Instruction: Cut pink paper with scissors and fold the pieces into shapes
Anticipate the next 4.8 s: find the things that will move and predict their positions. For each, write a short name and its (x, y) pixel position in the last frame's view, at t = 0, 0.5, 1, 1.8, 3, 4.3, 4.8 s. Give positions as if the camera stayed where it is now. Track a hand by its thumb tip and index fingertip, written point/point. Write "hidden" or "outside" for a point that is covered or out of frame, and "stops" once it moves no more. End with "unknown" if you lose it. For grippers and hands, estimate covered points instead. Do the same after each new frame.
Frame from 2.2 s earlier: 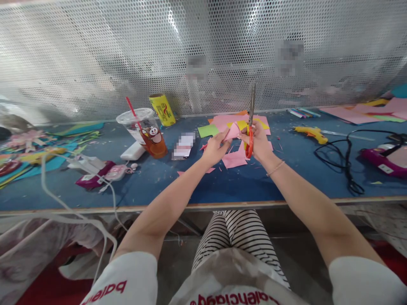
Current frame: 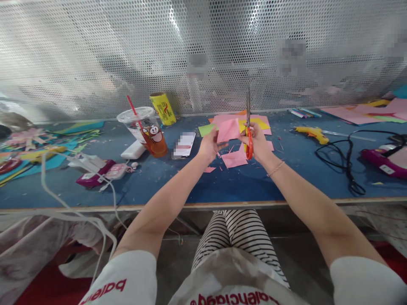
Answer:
small folded pink paper square: (228, 130) (230, 136) (233, 141) (230, 132) (232, 137) (228, 136) (227, 136)
left hand: (218, 128)/(223, 131) (229, 138)/(225, 137) (225, 140)/(229, 140) (227, 134)/(226, 139) (228, 140)/(228, 143) (222, 128)/(227, 134) (215, 126)/(223, 128)

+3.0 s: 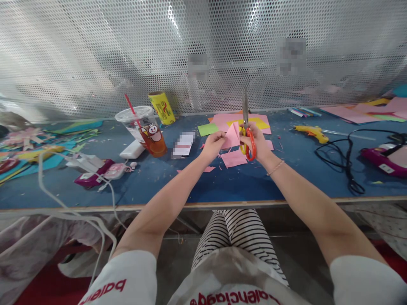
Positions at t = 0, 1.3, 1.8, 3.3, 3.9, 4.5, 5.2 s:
scissors with red and yellow handles: (247, 127) (248, 126) (248, 125) (236, 139) (234, 139) stops
small folded pink paper square: (231, 136) (228, 135) (226, 135) (219, 129) (215, 126) stops
left hand: (227, 139)/(228, 142) (221, 127)/(227, 133) (214, 125)/(223, 127) (217, 124)/(220, 132) (212, 124)/(211, 135) (212, 125)/(210, 135) (211, 123)/(213, 133)
right hand: (238, 137)/(241, 128) (240, 138)/(242, 126) (239, 138)/(241, 126) (231, 145)/(233, 141) (229, 145)/(231, 145) stops

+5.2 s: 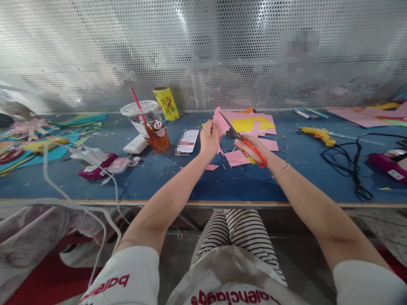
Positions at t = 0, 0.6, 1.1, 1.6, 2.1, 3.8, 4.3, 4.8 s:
small folded pink paper square: (221, 123) (220, 123) (221, 123) (223, 125) (223, 125) (228, 130) (229, 129) (232, 132)
left hand: (218, 120)/(218, 130) (217, 119)/(217, 131) (218, 120)/(218, 131) (220, 121)/(221, 131) (220, 121)/(221, 131) (226, 123)/(227, 133) (227, 123)/(228, 133) (231, 126)/(230, 137)

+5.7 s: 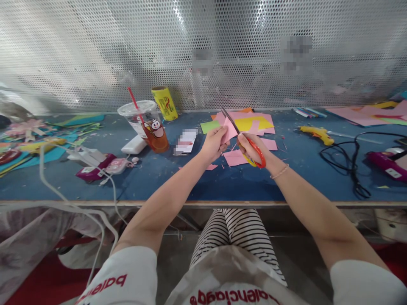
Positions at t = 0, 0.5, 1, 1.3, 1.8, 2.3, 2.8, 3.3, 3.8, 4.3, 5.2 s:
scissors with red and yellow handles: (242, 137) (243, 137) (245, 131) (256, 123) (259, 124) (257, 124) (259, 123) (255, 124) stops
left hand: (228, 126)/(226, 136) (230, 127)/(229, 137) (227, 126)/(227, 133) (227, 133)/(230, 133) (234, 136)/(234, 138) (229, 137)/(234, 131) (235, 137)/(236, 126) (229, 130)/(229, 124) (225, 128)/(225, 128) (225, 129)/(226, 127) (229, 135)/(229, 128)
right hand: (238, 136)/(240, 146) (239, 136)/(239, 145) (242, 130)/(243, 139) (241, 130)/(249, 129) stops

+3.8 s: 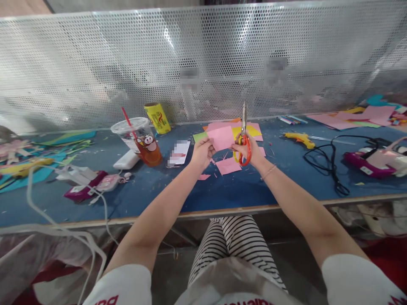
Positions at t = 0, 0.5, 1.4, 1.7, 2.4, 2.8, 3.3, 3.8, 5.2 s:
scissors with red and yellow handles: (244, 135) (243, 136) (244, 135) (244, 135) (249, 130) (251, 129) (253, 127) (253, 127) (245, 136)
small folded pink paper square: (221, 138) (222, 139) (223, 141) (224, 145) (226, 146) (228, 147) (231, 145) (230, 145) (212, 138)
left hand: (216, 139)/(215, 139) (216, 140)/(216, 138) (220, 145)/(219, 139) (221, 147)/(222, 139) (220, 143)/(220, 144) (223, 150)/(226, 146) (223, 150)/(228, 145) (224, 145)/(226, 142) (208, 135)/(207, 140)
right hand: (231, 146)/(238, 137) (231, 147)/(237, 140) (230, 145)/(237, 139) (230, 146)/(238, 138) (237, 144)/(242, 134) (237, 138)/(243, 133) (236, 139)/(245, 130) (236, 137)/(245, 129) (239, 144)/(242, 140)

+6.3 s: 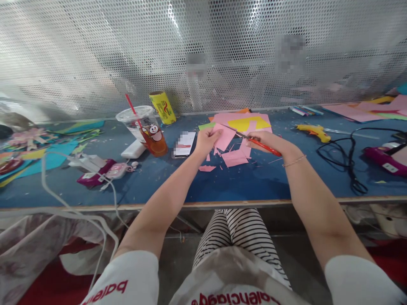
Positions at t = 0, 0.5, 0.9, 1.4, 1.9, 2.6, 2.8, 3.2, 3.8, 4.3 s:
small folded pink paper square: (224, 136) (223, 136) (227, 139) (225, 138) (225, 137) (229, 141) stops
left hand: (222, 131)/(218, 138) (223, 131)/(219, 137) (226, 133)/(218, 141) (226, 132)/(220, 140) (227, 133)/(220, 140) (230, 135)/(224, 143) (230, 136)/(225, 143) (230, 135)/(225, 142) (230, 136)/(224, 143) (233, 137)/(228, 144)

